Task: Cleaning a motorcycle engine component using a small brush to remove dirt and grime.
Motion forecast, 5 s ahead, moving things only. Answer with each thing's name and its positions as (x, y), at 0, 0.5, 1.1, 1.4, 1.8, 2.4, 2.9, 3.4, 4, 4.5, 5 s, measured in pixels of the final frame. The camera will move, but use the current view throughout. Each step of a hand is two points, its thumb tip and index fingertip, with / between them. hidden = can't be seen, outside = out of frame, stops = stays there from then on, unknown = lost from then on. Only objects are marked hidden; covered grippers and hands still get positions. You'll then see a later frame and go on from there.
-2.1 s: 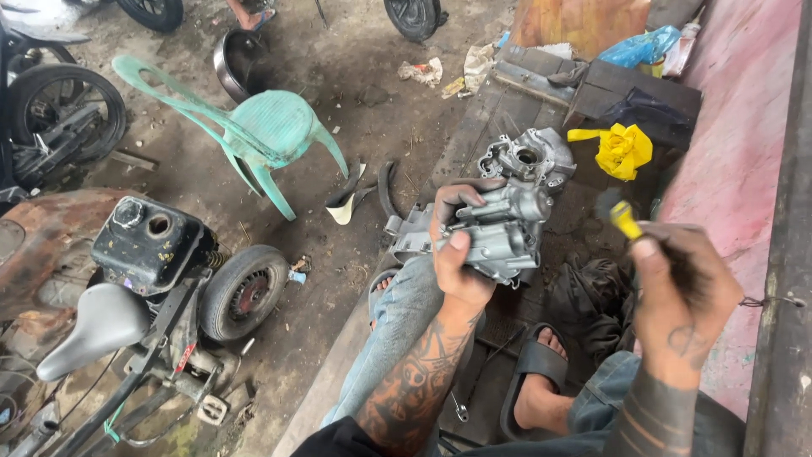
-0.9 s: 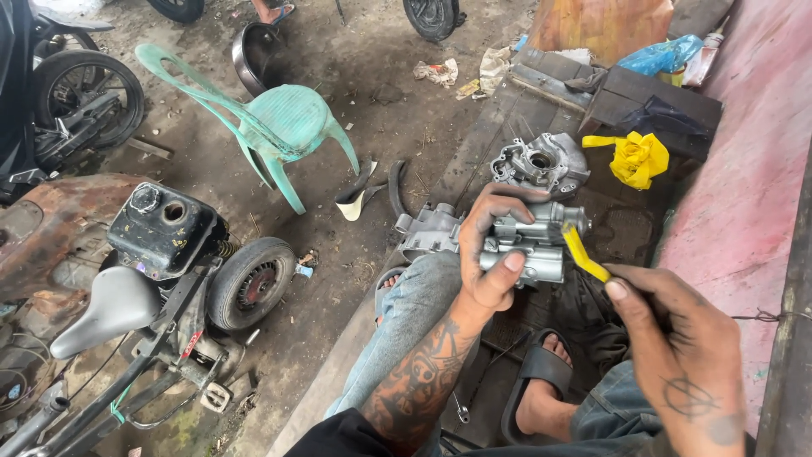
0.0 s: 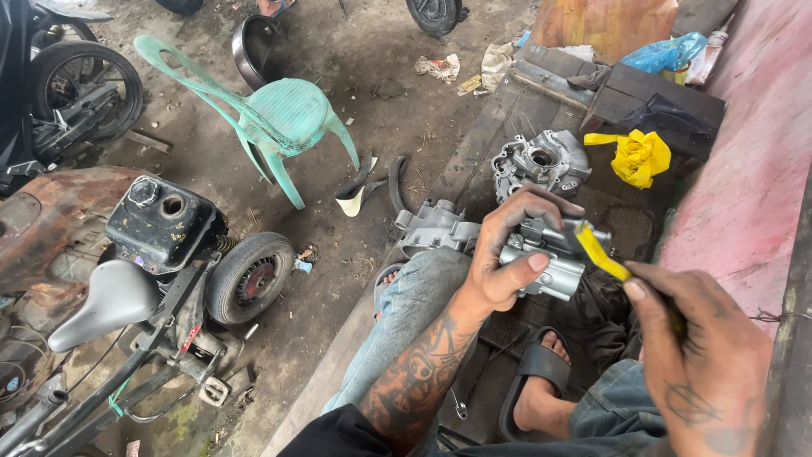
silver metal carburetor: (546, 254) (541, 246) (515, 221) (532, 222) (529, 239) (521, 223) (507, 217) (513, 223) (516, 222) (515, 223) (505, 219)
yellow-handled brush: (622, 273) (630, 288) (471, 400) (545, 426) (604, 265) (593, 249) (626, 242) (590, 248) (595, 257) (620, 251) (596, 258)
left hand: (545, 257)/(561, 229) (532, 246)/(550, 219) (484, 203)/(502, 188) (497, 203)/(517, 189) (509, 227)/(526, 205) (495, 193)/(513, 187) (467, 196)/(488, 185) (471, 188)/(498, 181) (471, 190)/(500, 184) (473, 191)/(503, 183) (462, 193)/(488, 181)
right hand: (634, 282)/(635, 263) (647, 302)/(641, 285) (458, 390)/(450, 383) (460, 430)/(489, 424) (618, 278)/(618, 260) (590, 257)/(593, 239) (631, 247)/(635, 242) (590, 253)/(594, 236) (598, 267)/(604, 249) (598, 249)/(607, 239) (597, 265)/(602, 248)

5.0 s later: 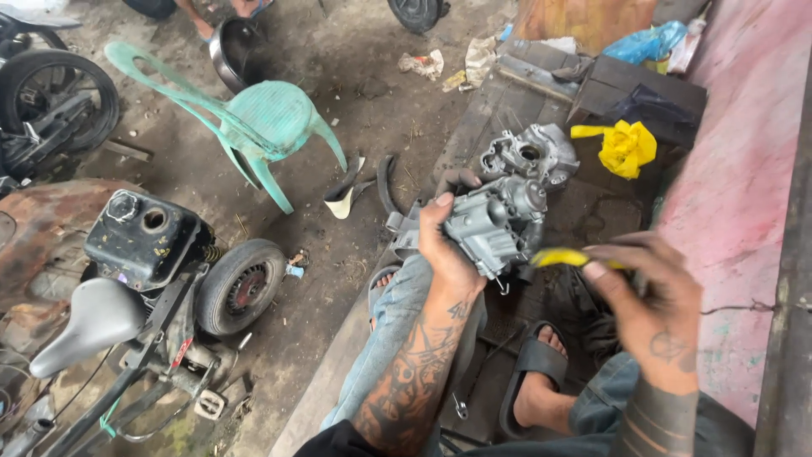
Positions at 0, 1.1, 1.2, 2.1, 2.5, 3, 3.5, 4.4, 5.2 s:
silver metal carburetor: (492, 225) (512, 259) (523, 268) (524, 258) (533, 269) (532, 273) (530, 271) (531, 269) (539, 275)
yellow-handled brush: (586, 260) (625, 281) (621, 282) (609, 278) (611, 278) (606, 276) (619, 272) (597, 270) (661, 256)
left hand: (446, 200)/(473, 186) (484, 252)/(522, 210) (506, 267)/(544, 219) (520, 274)/(539, 202) (554, 310)/(561, 230) (559, 313)/(568, 240) (553, 310)/(554, 237) (555, 297)/(560, 230) (559, 306)/(572, 236)
right hand: (588, 267)/(592, 250) (634, 287)/(637, 266) (627, 286)/(631, 268) (613, 281)/(609, 268) (616, 280)/(617, 269) (608, 280)/(612, 266) (623, 273)/(627, 261) (594, 272)/(600, 257) (633, 250)/(639, 242)

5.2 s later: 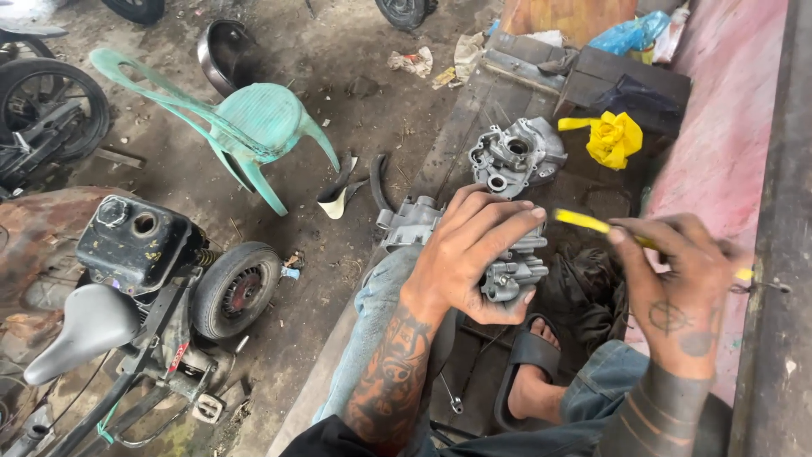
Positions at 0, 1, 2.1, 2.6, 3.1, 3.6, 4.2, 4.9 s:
silver metal carburetor: (511, 258) (502, 253) (492, 231) (477, 216) (454, 206) (475, 203) (483, 212) (489, 213)
yellow-handled brush: (634, 237) (580, 234) (580, 255) (545, 265) (532, 244) (559, 224) (553, 242) (581, 244)
left hand: (532, 287)/(541, 218) (523, 283)/(483, 218) (472, 236)/(423, 131) (447, 198)/(446, 135) (404, 174)/(439, 156) (438, 168)/(474, 172) (459, 180)/(488, 184) (454, 179)/(488, 191)
right hand: (608, 232)/(613, 224) (584, 234)/(578, 228) (578, 255)/(576, 238) (554, 267)/(545, 261) (542, 253)/(525, 227) (564, 225)/(561, 211) (556, 249)/(553, 230) (571, 247)/(582, 231)

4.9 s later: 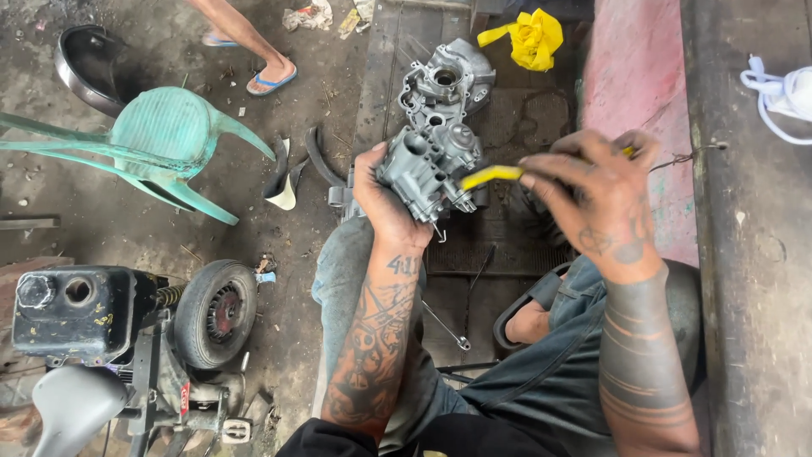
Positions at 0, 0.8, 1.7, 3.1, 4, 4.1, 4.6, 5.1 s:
silver metal carburetor: (428, 170) (449, 179) (451, 179) (473, 189) (460, 183) stops
yellow-handled brush: (527, 174) (555, 171) (524, 191) (524, 194) (545, 178) (552, 172) (534, 177) (540, 177)
left hand: (380, 146)/(419, 147) (429, 146)/(445, 142) (431, 152)/(448, 156) (464, 162)/(476, 166) (440, 160)/(449, 166) (446, 163)/(451, 168) (448, 166)/(450, 171) (440, 162)/(447, 160)
right hand: (517, 180)/(524, 160) (553, 169)/(551, 165) (508, 200)/(513, 184) (519, 193)/(515, 185) (530, 182)/(544, 173) (537, 172)/(558, 169) (521, 181)/(540, 171) (516, 184)/(535, 175)

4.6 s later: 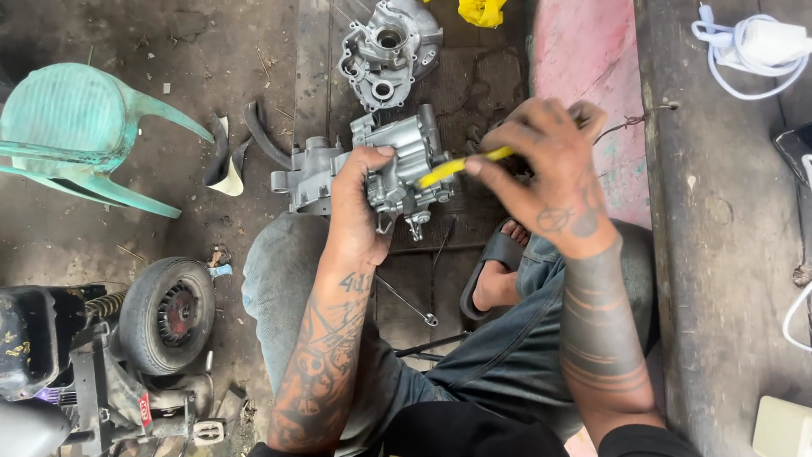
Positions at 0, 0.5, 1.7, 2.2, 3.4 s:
silver metal carburetor: (403, 168) (398, 164) (369, 160) stops
yellow-handled brush: (480, 159) (487, 158) (517, 140) (482, 149) (494, 163)
left hand: (385, 150)/(388, 156) (375, 147)/(385, 143) (339, 153)/(348, 134) (341, 159)/(340, 171) (340, 170)/(337, 169)
right hand: (466, 164)/(487, 151) (461, 168)/(481, 156) (485, 142)/(505, 136) (456, 160)/(474, 148) (462, 184)/(475, 167)

